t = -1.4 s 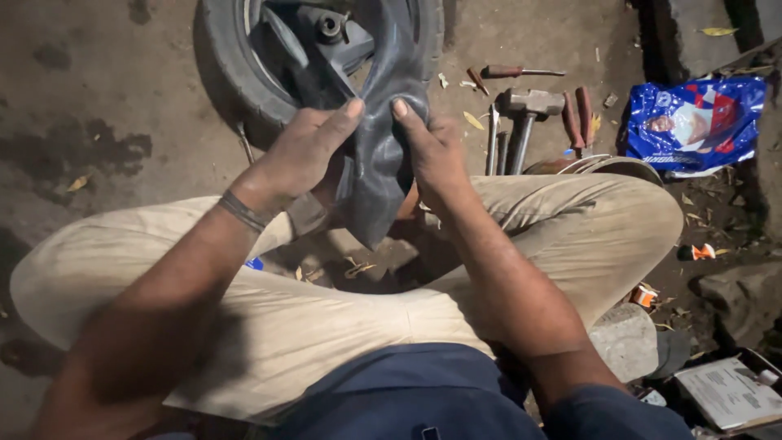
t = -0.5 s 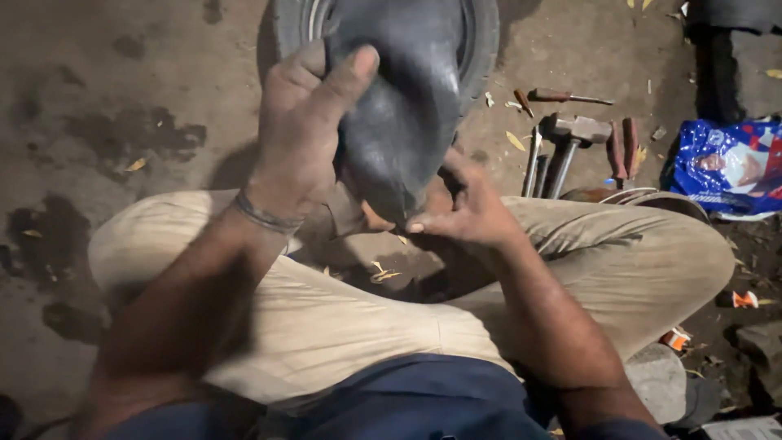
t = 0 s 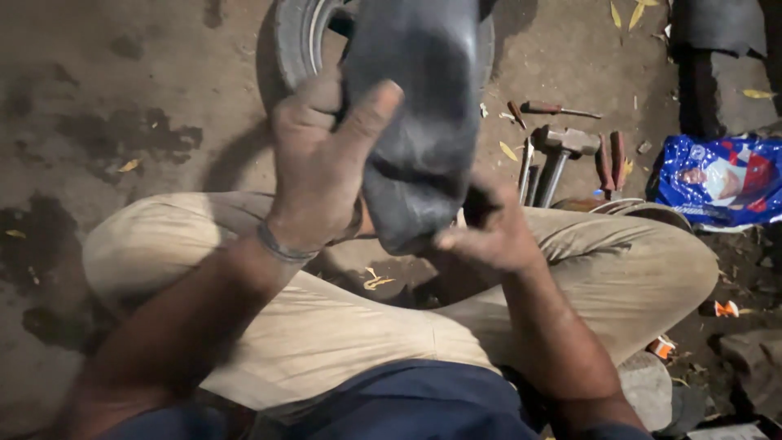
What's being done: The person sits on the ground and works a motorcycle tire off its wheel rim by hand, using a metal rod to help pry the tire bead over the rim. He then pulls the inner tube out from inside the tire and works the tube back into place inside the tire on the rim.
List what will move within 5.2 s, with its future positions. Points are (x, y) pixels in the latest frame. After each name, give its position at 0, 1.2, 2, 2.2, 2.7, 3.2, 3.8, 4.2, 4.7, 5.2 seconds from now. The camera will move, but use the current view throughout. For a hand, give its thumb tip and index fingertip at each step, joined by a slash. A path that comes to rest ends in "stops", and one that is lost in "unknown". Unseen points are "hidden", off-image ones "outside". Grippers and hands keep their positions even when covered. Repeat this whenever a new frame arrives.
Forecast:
black rubber inner tube: (413, 116) (401, 107) (395, 114) (405, 118) (405, 116) (409, 115) (392, 96) (386, 97) (409, 105) (402, 110)
left hand: (378, 100)/(387, 84) (387, 100)/(399, 91) (401, 105)/(400, 112) (407, 131)/(407, 119) (413, 139)/(401, 144) (407, 128)/(394, 132) (399, 87)/(393, 97) (389, 81)/(390, 65) (405, 108)/(393, 110) (408, 114)/(408, 92)
right hand: (426, 229)/(424, 174) (430, 168)/(418, 165) (419, 177)/(410, 159) (425, 181)/(418, 166) (412, 190)/(407, 178) (418, 181)/(411, 170) (417, 184)/(413, 160) (422, 189)/(416, 161) (415, 200)/(413, 178) (415, 198)/(410, 168)

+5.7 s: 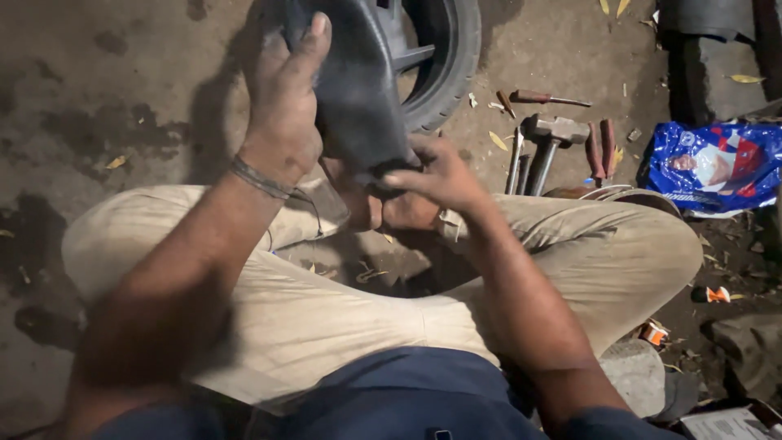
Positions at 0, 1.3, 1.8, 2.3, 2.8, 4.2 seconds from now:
black rubber inner tube: (357, 86) (382, 139) (372, 112) (376, 109) (392, 96) (372, 66)
right hand: (404, 161)/(391, 144) (553, 85)/(525, 73) (545, 89)/(518, 92) (565, 85)/(540, 92) (577, 88)/(559, 91) (395, 167)/(401, 147)

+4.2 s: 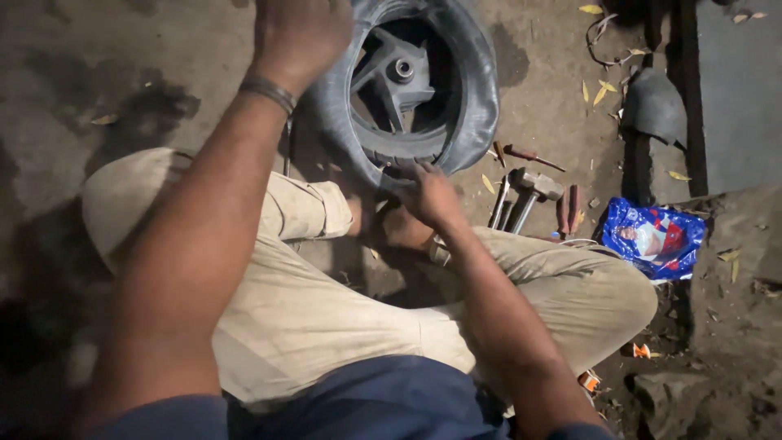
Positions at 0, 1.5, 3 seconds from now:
black rubber inner tube: (403, 92) (400, 96) (421, 112)
left hand: (339, 6)/(329, 9) (437, 43)/(427, 45) outside
right hand: (397, 187)/(405, 170) (450, 152)/(456, 134) (478, 123)/(444, 135)

